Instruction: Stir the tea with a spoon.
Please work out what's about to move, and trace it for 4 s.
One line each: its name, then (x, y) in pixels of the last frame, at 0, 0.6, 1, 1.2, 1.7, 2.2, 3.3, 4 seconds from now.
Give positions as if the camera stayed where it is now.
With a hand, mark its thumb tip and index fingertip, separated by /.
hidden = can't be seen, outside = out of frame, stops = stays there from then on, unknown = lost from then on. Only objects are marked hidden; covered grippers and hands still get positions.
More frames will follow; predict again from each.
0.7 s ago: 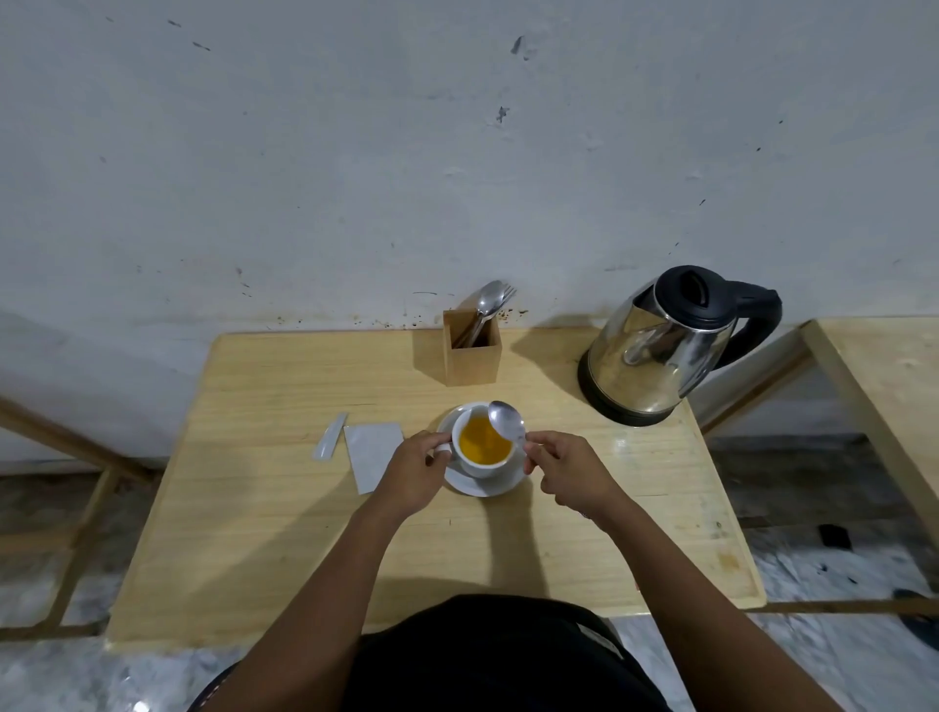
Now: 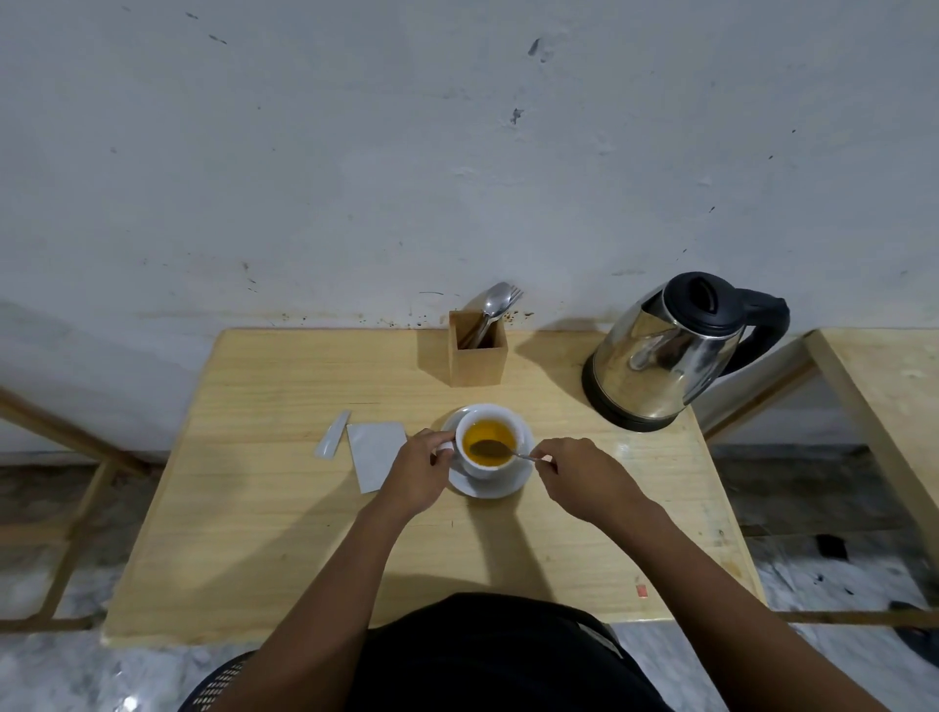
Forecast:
metal spoon: (516, 455) (503, 444) (498, 428) (506, 439) (507, 433) (506, 429) (534, 439) (535, 448)
right hand: (543, 456)/(531, 455) (514, 430)/(524, 422) (511, 410)/(516, 409) (514, 418)/(521, 411) (519, 414)/(525, 405) (524, 413)/(525, 410) (559, 463)/(554, 453) (555, 471)/(545, 460)

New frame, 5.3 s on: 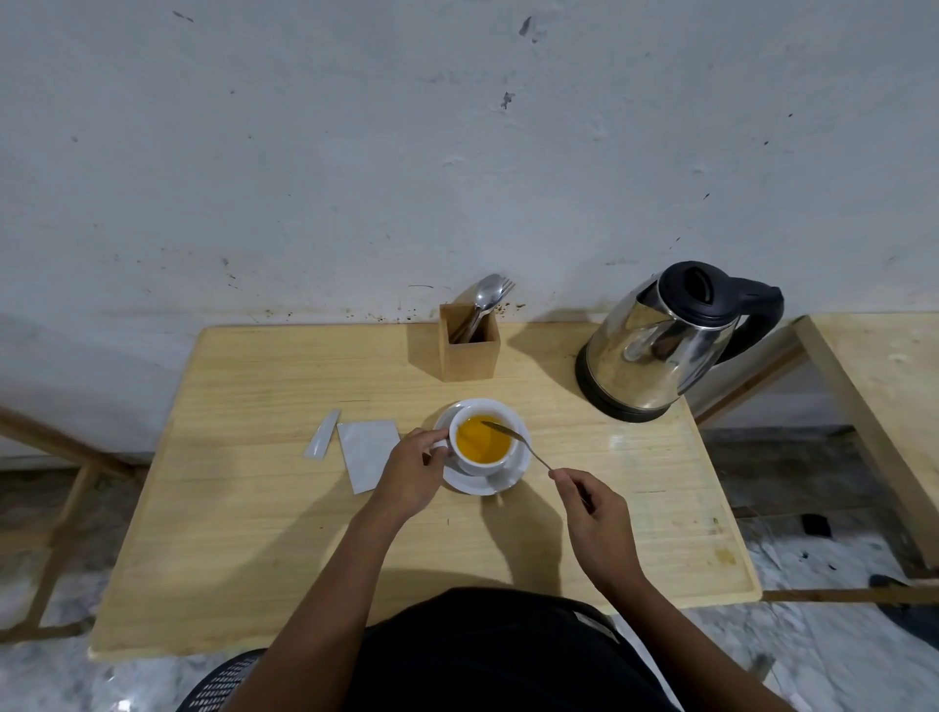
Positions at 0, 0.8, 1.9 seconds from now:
metal spoon: (534, 454) (561, 448) (556, 445)

